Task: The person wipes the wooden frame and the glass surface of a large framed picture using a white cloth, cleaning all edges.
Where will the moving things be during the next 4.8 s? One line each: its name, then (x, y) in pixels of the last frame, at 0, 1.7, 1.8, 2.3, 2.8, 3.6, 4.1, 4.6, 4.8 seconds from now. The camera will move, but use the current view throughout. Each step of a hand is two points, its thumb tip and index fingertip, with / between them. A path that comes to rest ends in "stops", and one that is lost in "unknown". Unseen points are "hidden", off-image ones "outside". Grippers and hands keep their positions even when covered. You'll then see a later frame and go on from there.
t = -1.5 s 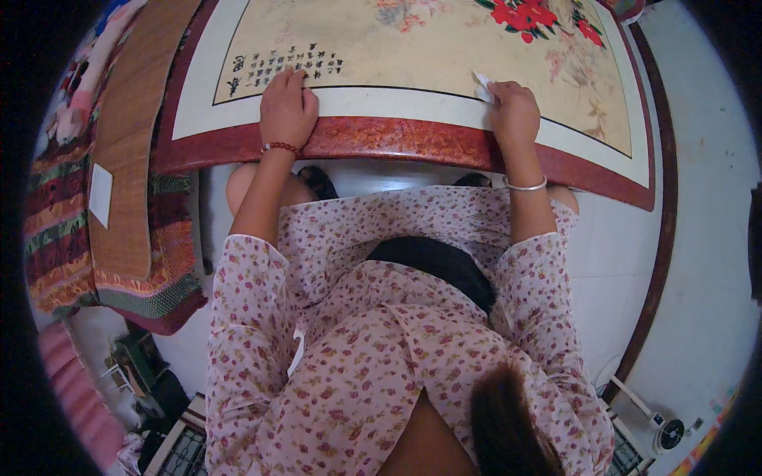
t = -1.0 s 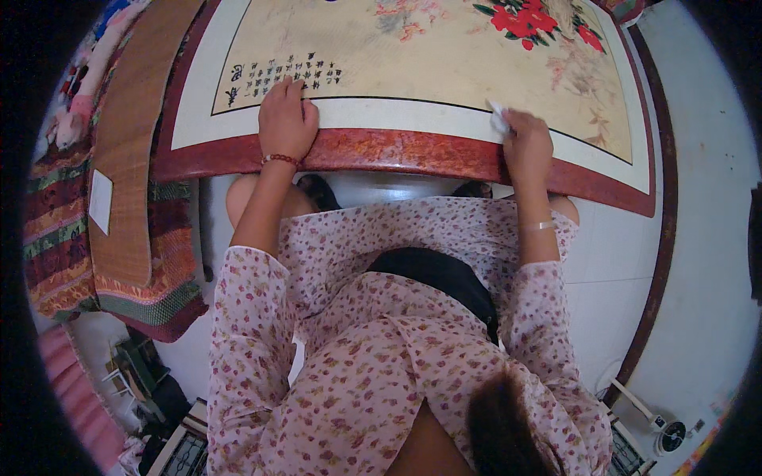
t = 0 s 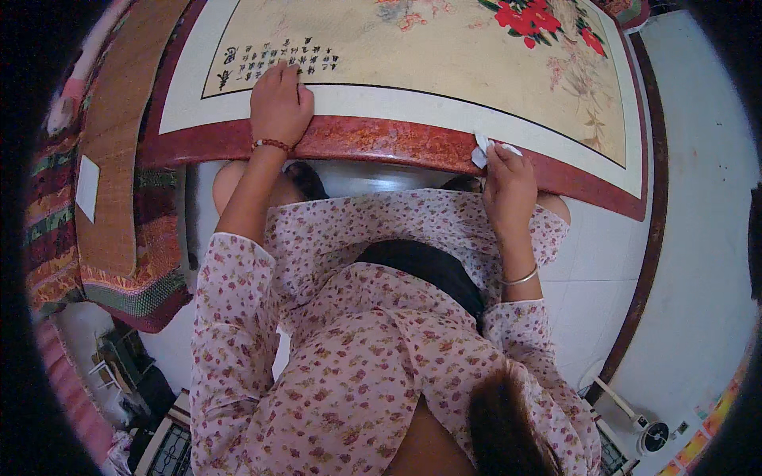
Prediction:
white cloth: (485, 150) (349, 141) (350, 139) (351, 149) (335, 127) (385, 144) (411, 134) (417, 96) (431, 142)
right hand: (496, 167)/(490, 147) (371, 144)/(357, 134) (372, 145)/(357, 134) (371, 153)/(359, 144) (360, 131)/(350, 123) (408, 148)/(391, 135) (427, 141)/(419, 128) (437, 107)/(429, 96) (455, 155)/(442, 138)

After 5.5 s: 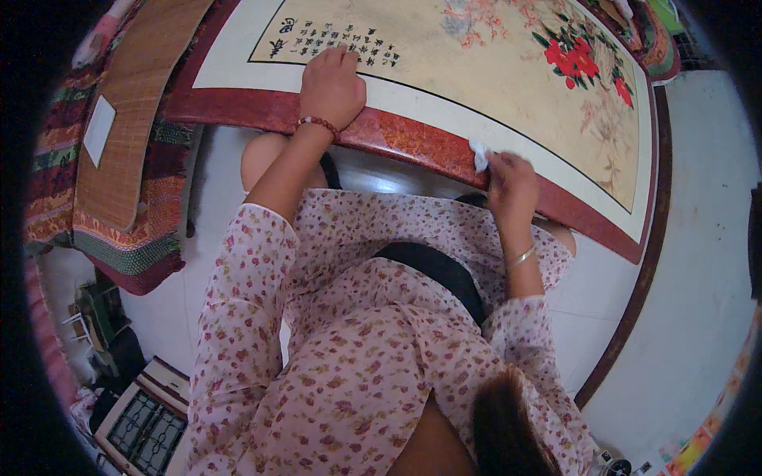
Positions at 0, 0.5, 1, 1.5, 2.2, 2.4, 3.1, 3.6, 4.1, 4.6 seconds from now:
white cloth: (481, 155) (487, 137) (514, 91) (509, 106) (468, 89) (435, 142) (410, 150) (481, 94) (486, 102) (538, 146)
right hand: (497, 166)/(491, 151) (503, 154)/(496, 140) (518, 108)/(516, 101) (514, 120)/(514, 112) (476, 105)/(472, 98) (455, 157)/(448, 141) (428, 165)/(421, 146) (490, 108)/(486, 100) (498, 122)/(494, 111) (538, 160)/(535, 150)

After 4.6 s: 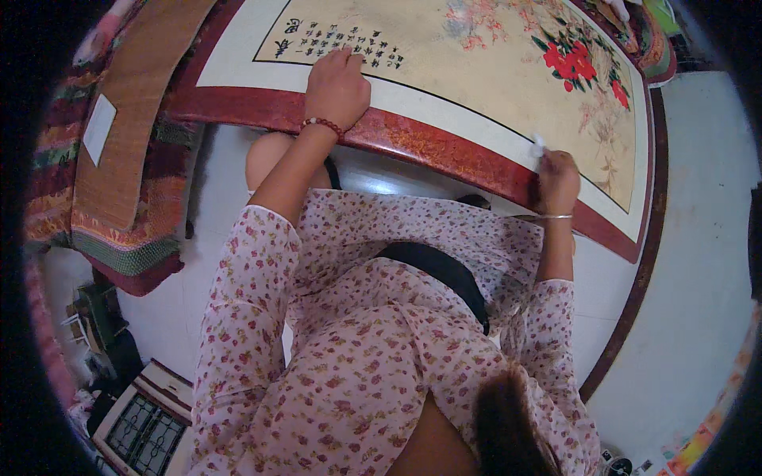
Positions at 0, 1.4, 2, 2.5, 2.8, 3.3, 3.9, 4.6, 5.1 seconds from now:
white cloth: (538, 148) (458, 160) (393, 131) (569, 156) (385, 125) (579, 160) (516, 139) (407, 93) (577, 172)
right hand: (537, 162)/(535, 151) (480, 180)/(472, 162) (419, 152)/(408, 134) (564, 165)/(565, 160) (411, 141)/(406, 131) (573, 165)/(575, 166) (526, 159)/(523, 148) (432, 105)/(428, 99) (573, 181)/(572, 178)

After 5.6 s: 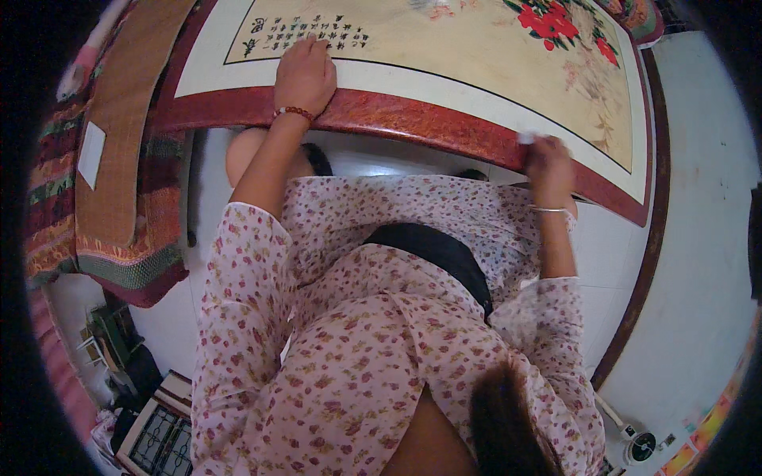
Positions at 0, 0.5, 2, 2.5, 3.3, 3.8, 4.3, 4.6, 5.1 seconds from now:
white cloth: (527, 139) (537, 99) (553, 113) (353, 107) (377, 105) (559, 127) (412, 108) (409, 105) (234, 86)
left hand: (327, 56)/(323, 41) (324, 56)/(319, 44) (331, 56)/(326, 42) (328, 55)/(324, 41) (327, 55)/(322, 43) (321, 84)/(320, 64) (369, 106)/(370, 83) (437, 138)/(437, 109) (286, 66)/(255, 58)
right hand: (541, 156)/(537, 141) (535, 110)/(536, 111) (550, 130)/(550, 118) (376, 124)/(370, 113) (398, 121)/(398, 114) (554, 137)/(554, 129) (463, 120)/(459, 104) (525, 123)/(531, 115) (513, 125)/(529, 115)

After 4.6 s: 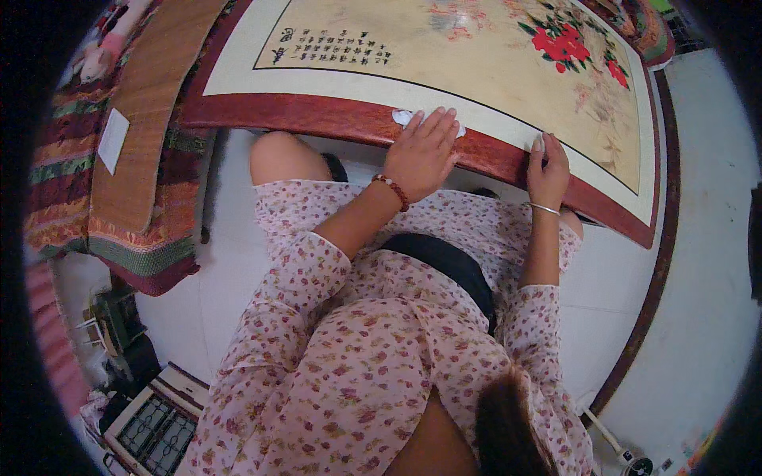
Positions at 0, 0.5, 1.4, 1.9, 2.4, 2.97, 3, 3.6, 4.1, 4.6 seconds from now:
white cloth: (426, 121) (260, 90) (297, 52) (382, 69) (266, 35) (496, 120) (495, 122) (459, 125) (578, 155) (473, 141)
left hand: (451, 154)/(452, 126) (311, 76)/(282, 65) (329, 72)/(312, 52) (401, 94)/(395, 67) (293, 48)/(276, 38) (516, 171)/(517, 135) (512, 173)/(515, 138) (359, 68)/(353, 50) (369, 73)/(358, 55) (362, 73)/(356, 55)
right hand: (535, 144)/(541, 136) (523, 145)/(539, 136) (529, 149)/(542, 139) (527, 152)/(541, 139) (527, 153)/(541, 141) (525, 152)/(538, 139) (526, 152)/(538, 138) (471, 133)/(475, 122) (574, 159)/(576, 161) (496, 158)/(494, 144)

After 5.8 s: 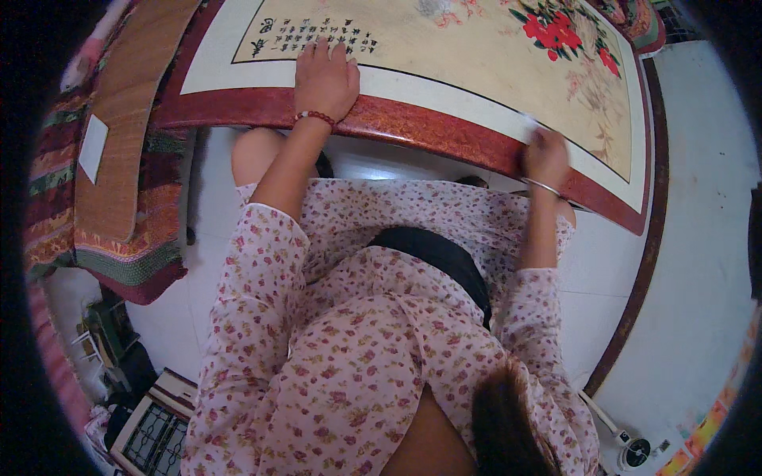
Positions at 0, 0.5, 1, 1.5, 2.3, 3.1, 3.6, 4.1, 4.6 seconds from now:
white cloth: (531, 126) (564, 127) (456, 78) (561, 113) (521, 78) (590, 136) (473, 75) (566, 118) (507, 102)
right hand: (528, 138)/(529, 136) (561, 138)/(564, 133) (468, 92)/(467, 91) (558, 119)/(558, 115) (528, 86)/(528, 78) (585, 141)/(587, 138) (487, 89)/(489, 82) (565, 124)/(569, 122) (524, 122)/(523, 118)

